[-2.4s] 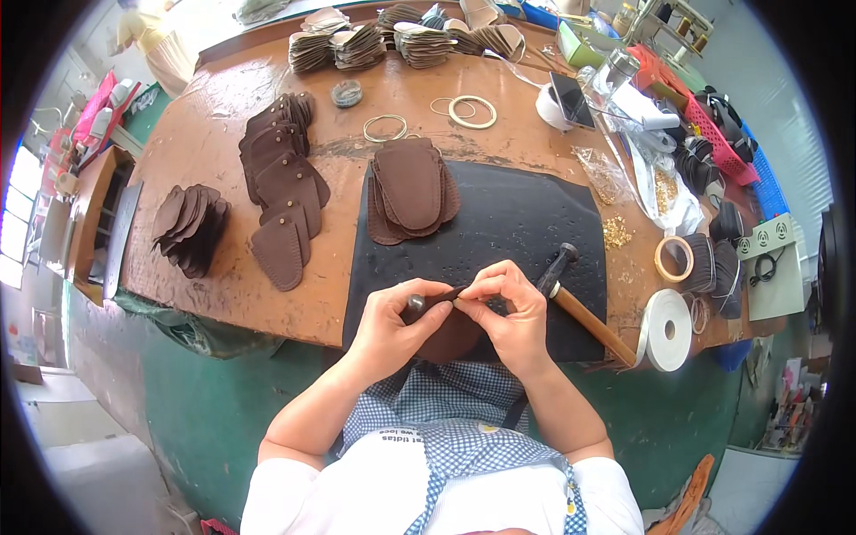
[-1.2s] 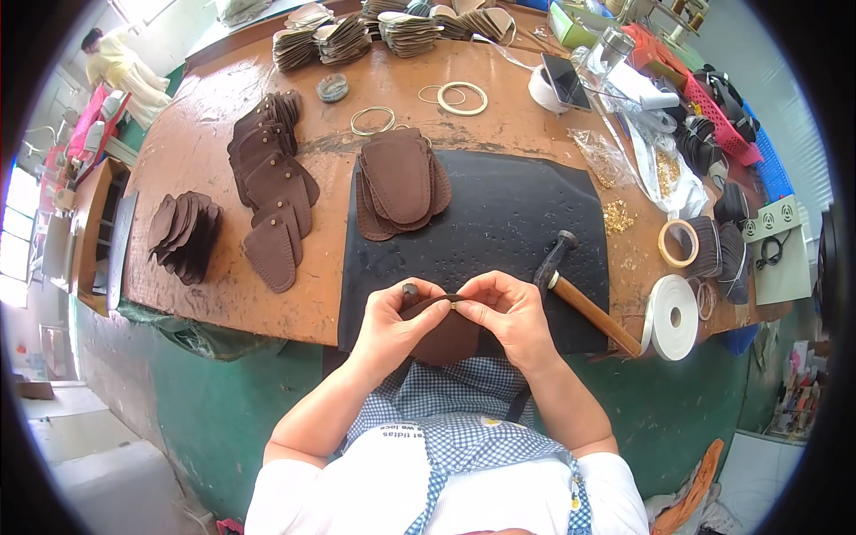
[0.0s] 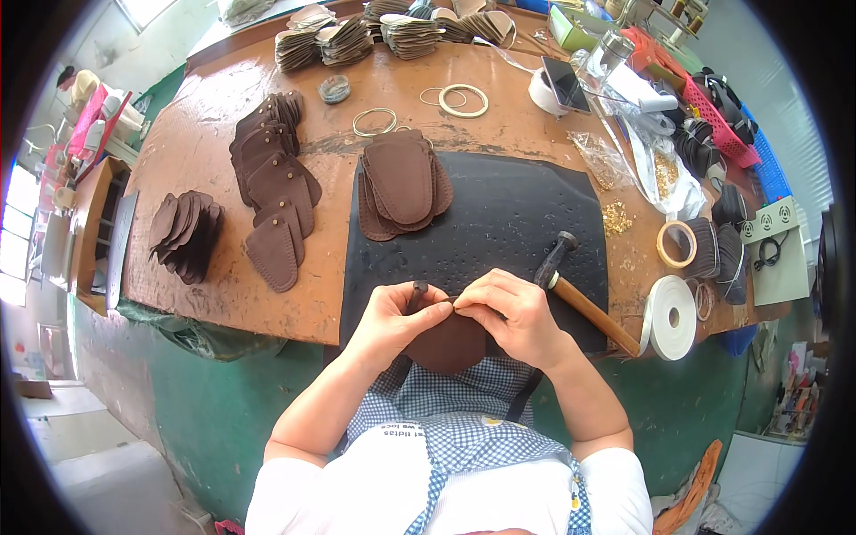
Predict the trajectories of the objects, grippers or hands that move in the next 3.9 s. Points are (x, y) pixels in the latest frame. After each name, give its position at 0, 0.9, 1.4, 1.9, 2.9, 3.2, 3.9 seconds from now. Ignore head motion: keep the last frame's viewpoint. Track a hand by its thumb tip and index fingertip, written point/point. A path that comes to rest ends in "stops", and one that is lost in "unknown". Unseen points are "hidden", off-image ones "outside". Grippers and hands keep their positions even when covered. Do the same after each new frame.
brown leather piece: (448, 342) (463, 341) (447, 257) (434, 270) (428, 269) (428, 267) (431, 275)
metal rivet punch: (417, 293) (412, 302) hidden hidden hidden hidden (376, 329)
small brass rivet: (452, 306) hidden hidden hidden (451, 301) (450, 301) (433, 271)
left hand: (446, 306)/(445, 303) (440, 313)/(433, 311) (426, 307)/(449, 293) (414, 331)/(443, 303) (431, 337)/(450, 308) (430, 338)/(449, 309) (380, 289)/(386, 278)
right hand: (464, 309)/(464, 302) (455, 318)/(458, 283) (617, 201)/(620, 201) (610, 193)/(613, 194) (461, 298)/(460, 293) (459, 297)/(461, 291) (552, 293)/(552, 288)

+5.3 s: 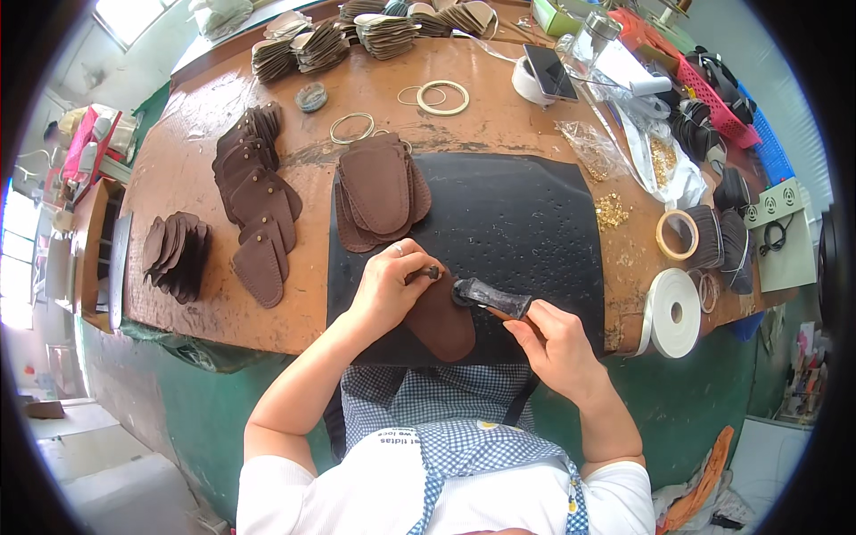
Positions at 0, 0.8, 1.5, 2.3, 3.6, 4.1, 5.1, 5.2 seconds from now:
brown leather piece: (440, 318) (441, 321) (437, 321) (437, 321) (437, 321) (429, 333) (278, 206) (279, 205)
wooden-handled hammer: (526, 314) (520, 314) (520, 314) (522, 313) (576, 274) (585, 296) stops
metal rivet punch: (425, 273) (423, 270) (396, 257) (432, 257) (391, 246) (422, 289) hidden hidden
bunch of riveted brown leather pieces: (263, 231) (263, 231) (263, 231) (263, 231) (263, 231) (263, 231) (280, 198) (281, 197)
small brass rivet: hidden hidden (438, 272) (438, 272) (438, 272) (439, 287) (281, 179) (282, 176)
left hand: (429, 273)/(437, 265) (434, 274)/(434, 261) (418, 258)/(412, 249) (440, 265)/(429, 260) (411, 259)/(414, 254) (426, 298)/(411, 285) (270, 206)/(244, 194) (266, 200)/(237, 194)
right hand: (509, 327)/(515, 315) (507, 323)/(521, 322) (507, 323)/(522, 323) (509, 321)/(521, 319) (566, 281)/(575, 252) (525, 286)/(519, 275) (514, 298)/(507, 290) (512, 299)/(505, 290)

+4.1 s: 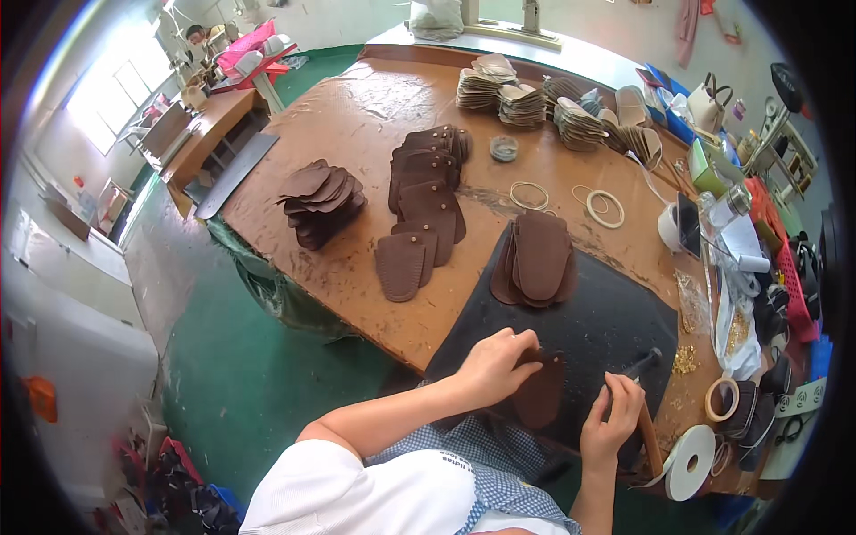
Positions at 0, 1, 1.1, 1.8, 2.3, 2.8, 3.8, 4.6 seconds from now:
brown leather piece: (540, 389) (435, 220) (435, 219) (406, 185) stops
brown leather piece: (540, 257) (540, 257) (540, 257) (540, 257) (540, 257) (540, 257) (534, 371) (525, 391)
metal rivet punch: (532, 354) hidden hidden (484, 121) (489, 129) (525, 188) (528, 325) (517, 356)
bunch of riveted brown leather pieces: (420, 234) (433, 213) (433, 213) (415, 175) stops
small brass rivet: (556, 358) (450, 199) (453, 197) hidden hidden hidden hidden (464, 178)
left hand: (531, 363)/(526, 347) (425, 215)/(405, 191) (424, 208)/(400, 187) (491, 129)/(483, 124) (499, 134)/(494, 130) (540, 199)/(529, 190) (545, 345)/(544, 337) (544, 367)/(545, 358)
right hand: (607, 389)/(608, 379) (591, 396)/(591, 386) (589, 396)/(589, 386) (582, 399)/(583, 388) (573, 409)/(574, 393) (607, 376)/(608, 366) (702, 337)/(704, 338) (553, 372)/(560, 365)

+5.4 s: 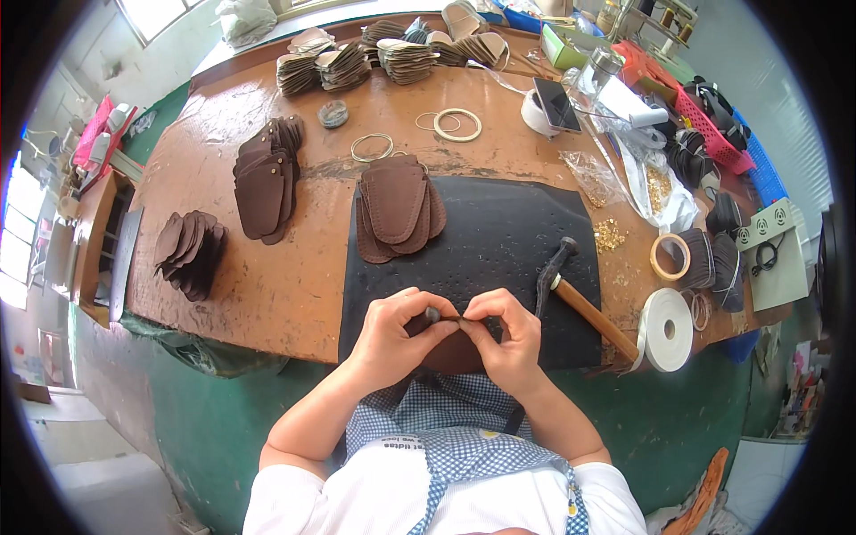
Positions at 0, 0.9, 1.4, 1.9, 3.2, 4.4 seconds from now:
brown leather piece: (452, 348) (449, 359) (443, 345) (439, 347) (453, 334) (439, 292)
metal rivet punch: (428, 316) (404, 301) (408, 301) (406, 304) (410, 305) hidden
left hand: (447, 327)/(446, 314) (453, 315)/(446, 316) (447, 309)/(445, 310) (446, 320)/(440, 314) (440, 304)/(437, 299) (428, 359)/(453, 330)
right hand: (461, 321)/(468, 315) (465, 330)/(475, 292) (459, 321)/(466, 289) (455, 325)/(463, 295) (491, 311)/(498, 272) (594, 223)/(597, 222)

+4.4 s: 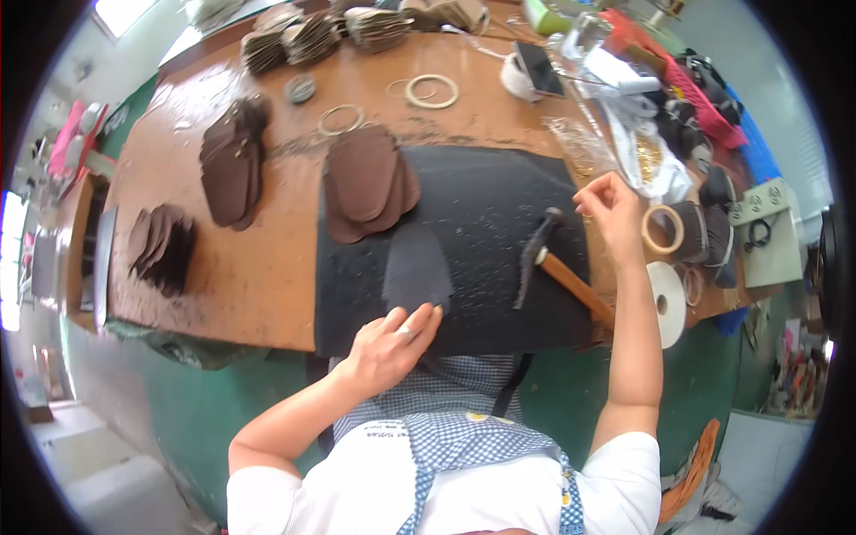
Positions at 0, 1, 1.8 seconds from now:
left hand: (408, 342)/(433, 311) (410, 343)/(434, 316) (391, 323)/(404, 305)
right hand: (580, 193)/(583, 193) (442, 303)/(441, 296) (534, 284)/(532, 278)

